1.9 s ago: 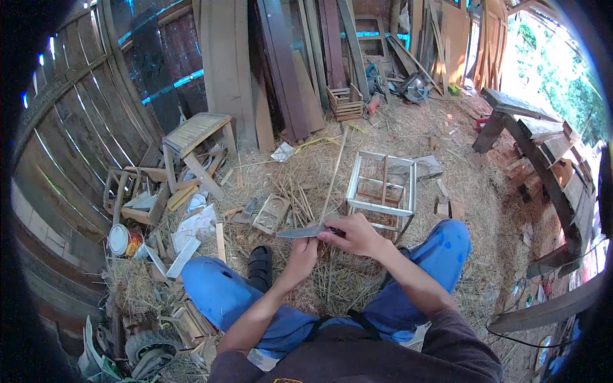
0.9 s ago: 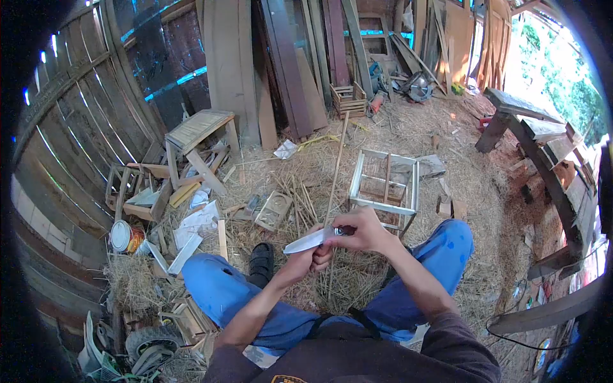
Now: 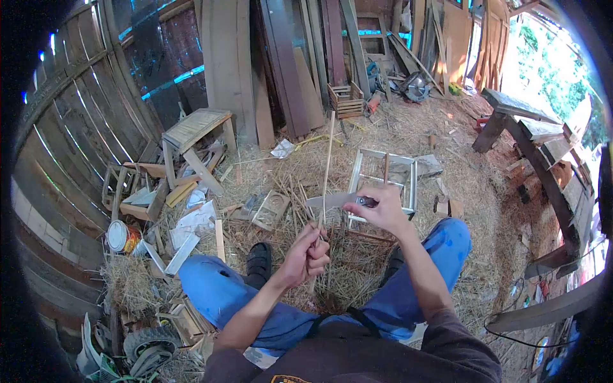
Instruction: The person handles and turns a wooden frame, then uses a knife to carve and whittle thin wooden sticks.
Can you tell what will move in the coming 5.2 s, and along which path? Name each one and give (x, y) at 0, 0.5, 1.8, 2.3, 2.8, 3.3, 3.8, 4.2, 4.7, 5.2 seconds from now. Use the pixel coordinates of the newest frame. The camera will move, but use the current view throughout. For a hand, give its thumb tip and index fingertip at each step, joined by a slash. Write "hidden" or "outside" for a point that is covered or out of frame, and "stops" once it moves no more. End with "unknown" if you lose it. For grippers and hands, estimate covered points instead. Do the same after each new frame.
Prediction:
knife with dark handle: (340, 200) (323, 214) (359, 185) (364, 174) (355, 168) (322, 212) (319, 220) (319, 230) (322, 222) (353, 185)
thin wooden stick: (327, 174) (316, 167) (335, 198) (324, 203) (307, 198) (322, 202) (325, 210) (329, 218) (314, 245) (306, 249)
left hand: (316, 228)/(325, 237) (311, 217)/(317, 224) (320, 229)/(329, 227) (316, 225)/(322, 221) (305, 221)/(306, 212) (317, 218)/(322, 220) (318, 223)/(324, 228) (323, 236)/(325, 239) (324, 231)/(327, 241) (311, 231)/(321, 232)
right hand: (347, 209)/(359, 200) (333, 222)/(345, 212) (366, 196)/(378, 189) (370, 183)/(382, 179) (359, 182)/(368, 184) (334, 220)/(345, 211) (331, 228)/(342, 217) (331, 237)/(342, 222) (333, 225)/(343, 211) (361, 193)/(373, 191)

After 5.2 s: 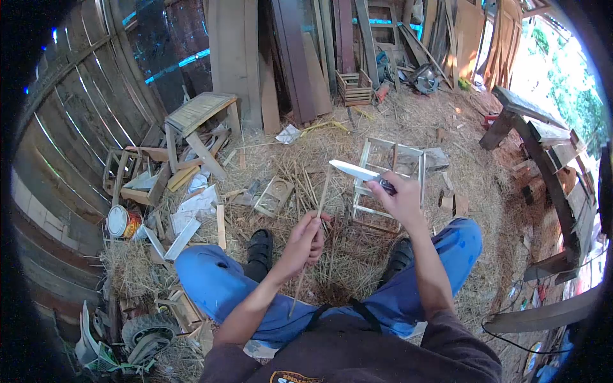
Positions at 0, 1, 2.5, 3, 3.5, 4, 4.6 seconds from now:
knife with dark handle: (363, 174) (326, 223) (334, 200) (324, 210) (318, 215) (328, 196) (341, 199)
thin wooden stick: (311, 239) (322, 237) (316, 236) (308, 229) (313, 234) (310, 236) (294, 229)
left hand: (318, 220)/(328, 222) (323, 223)/(329, 207) (316, 215)/(318, 209) (309, 214)/(312, 204) (318, 219)/(322, 207) (312, 217)/(315, 212) (297, 207)/(296, 198)
right hand: (371, 183)/(383, 181) (341, 224)/(348, 211) (348, 200)/(358, 189) (338, 216)/(347, 208) (330, 221)/(341, 210) (340, 198)/(350, 189) (346, 193)/(335, 206)

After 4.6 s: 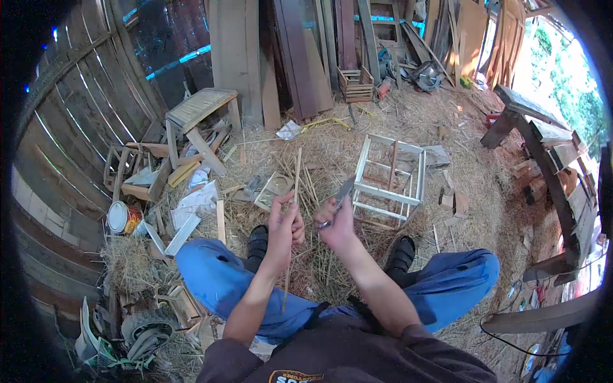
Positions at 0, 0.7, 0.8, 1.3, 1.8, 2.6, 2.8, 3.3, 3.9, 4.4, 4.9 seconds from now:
knife with dark handle: (340, 196) (339, 169) (329, 186) (352, 154) (337, 177) (311, 214) (313, 217) (378, 149) (339, 183) (326, 185) (334, 171)
thin wooden stick: (292, 226) (304, 209) (306, 214) (312, 230) (305, 227) (308, 234) (310, 236) (304, 233) (271, 194) (279, 174) (302, 157)
left hand: (294, 204)/(294, 195) (308, 192)/(307, 180) (312, 199)/(312, 188) (323, 218)/(326, 210) (311, 205)/(311, 195) (316, 216)/(319, 204) (316, 216)/(320, 206) (309, 223)/(313, 212) (301, 196)/(308, 187) (303, 199)/(312, 193) (311, 190)/(310, 179)
right hand: (345, 190)/(333, 202) (346, 184)/(351, 194) (336, 192)/(342, 197) (359, 169)/(371, 167) (349, 180)/(345, 207) (324, 223)/(334, 215) (328, 224)/(338, 213) (384, 160)/(388, 164) (344, 194)/(350, 185) (330, 207)/(336, 216) (332, 196)/(330, 202)

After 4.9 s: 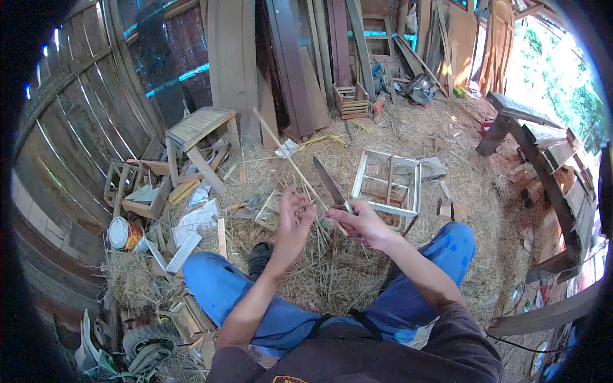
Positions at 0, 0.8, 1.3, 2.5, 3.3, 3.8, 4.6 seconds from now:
knife with dark handle: (332, 188) (324, 203) (314, 218) (334, 187) (333, 197) (334, 189) (364, 167)
thin wooden stick: (302, 175) (318, 147) (341, 157) (341, 170) (338, 176) (332, 178) (332, 182)
left hand: (311, 207)/(309, 196) (310, 207)/(313, 208) (318, 218)/(324, 217) (316, 231)/(320, 232) (313, 223)/(314, 218) (311, 218)/(311, 215) (311, 219)/(306, 217)
right hand: (331, 212)/(329, 217) (331, 213)/(335, 209) (328, 224)/(334, 216) (348, 198)/(356, 192) (350, 205)/(355, 194) (351, 198)/(359, 188) (369, 183)/(381, 180)

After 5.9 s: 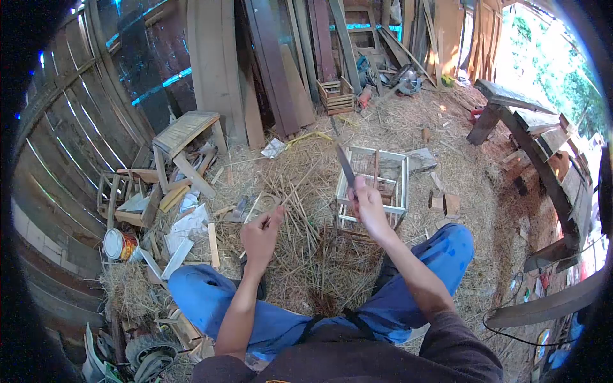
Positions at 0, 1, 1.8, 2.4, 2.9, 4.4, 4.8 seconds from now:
knife with dark handle: (348, 172) (340, 178) (367, 159) (326, 190) (368, 156) (308, 211) (315, 200)
thin wooden stick: (319, 163) (305, 176) (308, 197) (300, 188) (347, 170) (317, 169) (319, 172)
left hand: (280, 209)/(273, 224) (287, 216)/(274, 227) (284, 217)/(280, 220) (292, 211)/(301, 214) (309, 223)/(319, 227) (301, 228)/(310, 235) (298, 239)/(309, 236)
right hand: (362, 176)/(353, 204) (356, 191)/(349, 172) (358, 169)/(358, 170) (321, 204)/(321, 197) (346, 173)/(346, 175) (322, 214)/(328, 198) (327, 208)/(337, 193)

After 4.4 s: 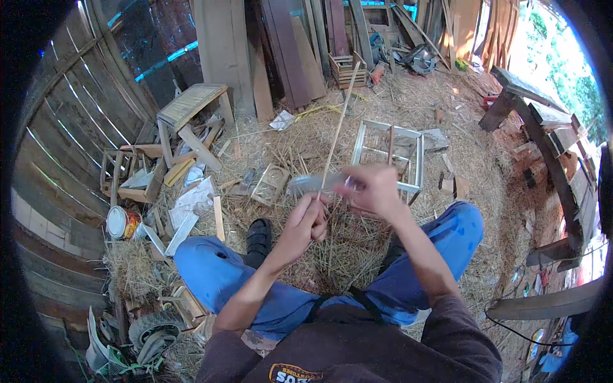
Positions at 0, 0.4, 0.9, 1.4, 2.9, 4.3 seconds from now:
knife with dark handle: (324, 183) (333, 172) (323, 186) (317, 204) (324, 184) (324, 191)
thin wooden stick: (336, 139) (337, 142) (349, 110) (347, 134) (322, 135) (313, 133)
left hand: (317, 201)/(326, 209) (313, 213)/(324, 210) (325, 190)/(334, 194) (325, 203)/(330, 203) (310, 211)/(321, 214) (306, 208)/(314, 201)
right hand: (339, 187)/(346, 170) (345, 181)/(355, 166) (335, 198)/(346, 187) (330, 212)/(341, 201) (339, 189)/(349, 180) (335, 198)/(352, 187)

